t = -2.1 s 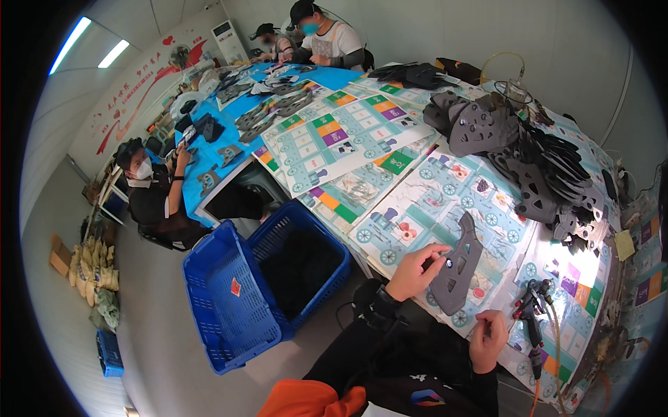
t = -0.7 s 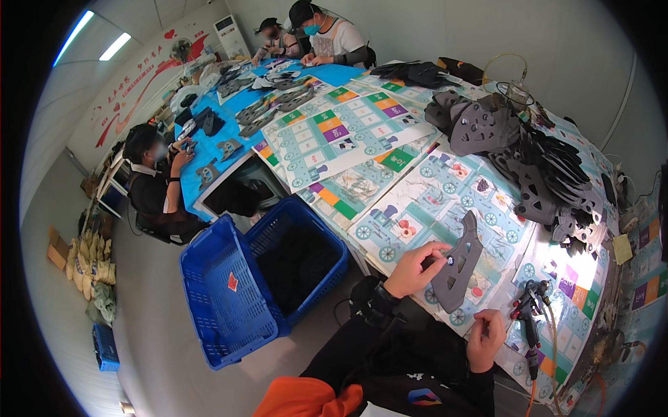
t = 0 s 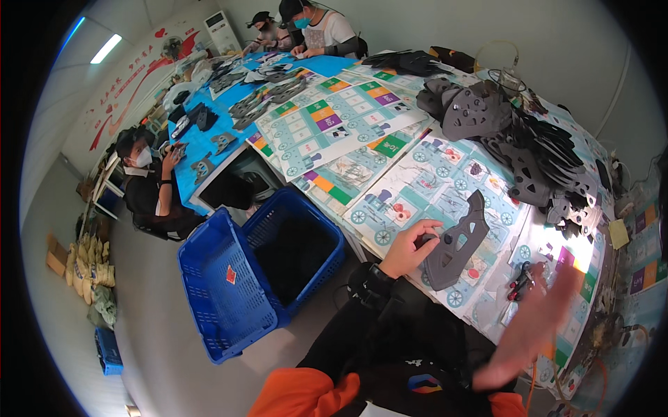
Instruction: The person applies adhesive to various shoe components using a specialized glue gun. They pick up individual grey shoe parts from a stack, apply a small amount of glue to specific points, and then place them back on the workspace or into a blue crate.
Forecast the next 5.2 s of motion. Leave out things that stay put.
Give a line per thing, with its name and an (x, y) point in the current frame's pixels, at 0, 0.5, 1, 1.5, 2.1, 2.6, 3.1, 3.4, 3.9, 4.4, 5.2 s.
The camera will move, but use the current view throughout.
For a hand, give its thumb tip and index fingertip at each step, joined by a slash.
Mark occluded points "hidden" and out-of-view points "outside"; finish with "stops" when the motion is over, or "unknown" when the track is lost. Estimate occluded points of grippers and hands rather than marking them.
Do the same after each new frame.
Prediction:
grey shoe upper piece with cutouts: (457, 246) (463, 248) (465, 236) (480, 250) stops
black glue spray gun with red knobs: (524, 286) (524, 286) (524, 286) (536, 282) (473, 224) (454, 215) (456, 225) (458, 229) (459, 222) (462, 215) (457, 201)
left hand: (435, 242)/(439, 225) (442, 245)/(447, 227) (442, 232)/(444, 218) (459, 245)/(459, 229) (458, 250)/(457, 235) stops
right hand: (497, 325)/(571, 260) (474, 319)/(480, 327) (538, 311)/(555, 292) (529, 317)/(542, 295) (521, 307)/(506, 286) (492, 284)/(491, 277) (493, 295)/(491, 283) (489, 297)/(487, 288) (502, 296)/(496, 284) (505, 288)/(502, 279) (517, 277)/(513, 268)

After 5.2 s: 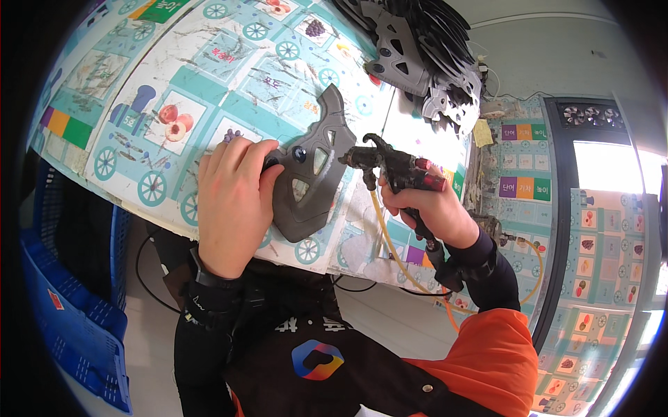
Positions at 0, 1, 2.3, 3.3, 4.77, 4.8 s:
black glue spray gun with red knobs: (399, 172) (399, 147) (394, 166) (382, 179) (373, 195) (373, 193)
right hand: (395, 202)/(382, 185) (392, 177)/(389, 174) (389, 194)/(384, 186) (379, 212)/(368, 196) (371, 230)/(359, 210) (370, 229)/(358, 209)

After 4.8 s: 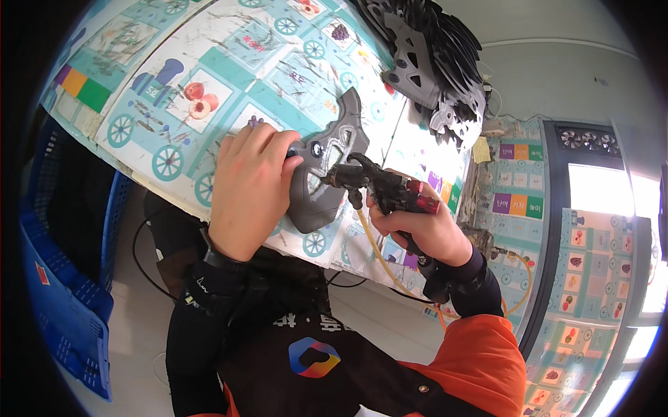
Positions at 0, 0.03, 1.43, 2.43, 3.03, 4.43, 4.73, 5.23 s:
grey shoe upper piece with cutouts: (326, 162) (326, 160) (338, 162) (208, 122) stops
black glue spray gun with red knobs: (386, 190) (386, 188) (430, 194) (435, 215) stops
left hand: (294, 159)/(295, 136) (294, 159)/(295, 136) (304, 161)/(307, 125) unknown
right hand: (381, 223)/(371, 203) (380, 222)/(370, 202) (420, 205)/(426, 188) (374, 243)/(377, 235) (372, 244)/(375, 237) (471, 251)/(447, 200) (476, 290)/(378, 332) (486, 242)/(474, 217)

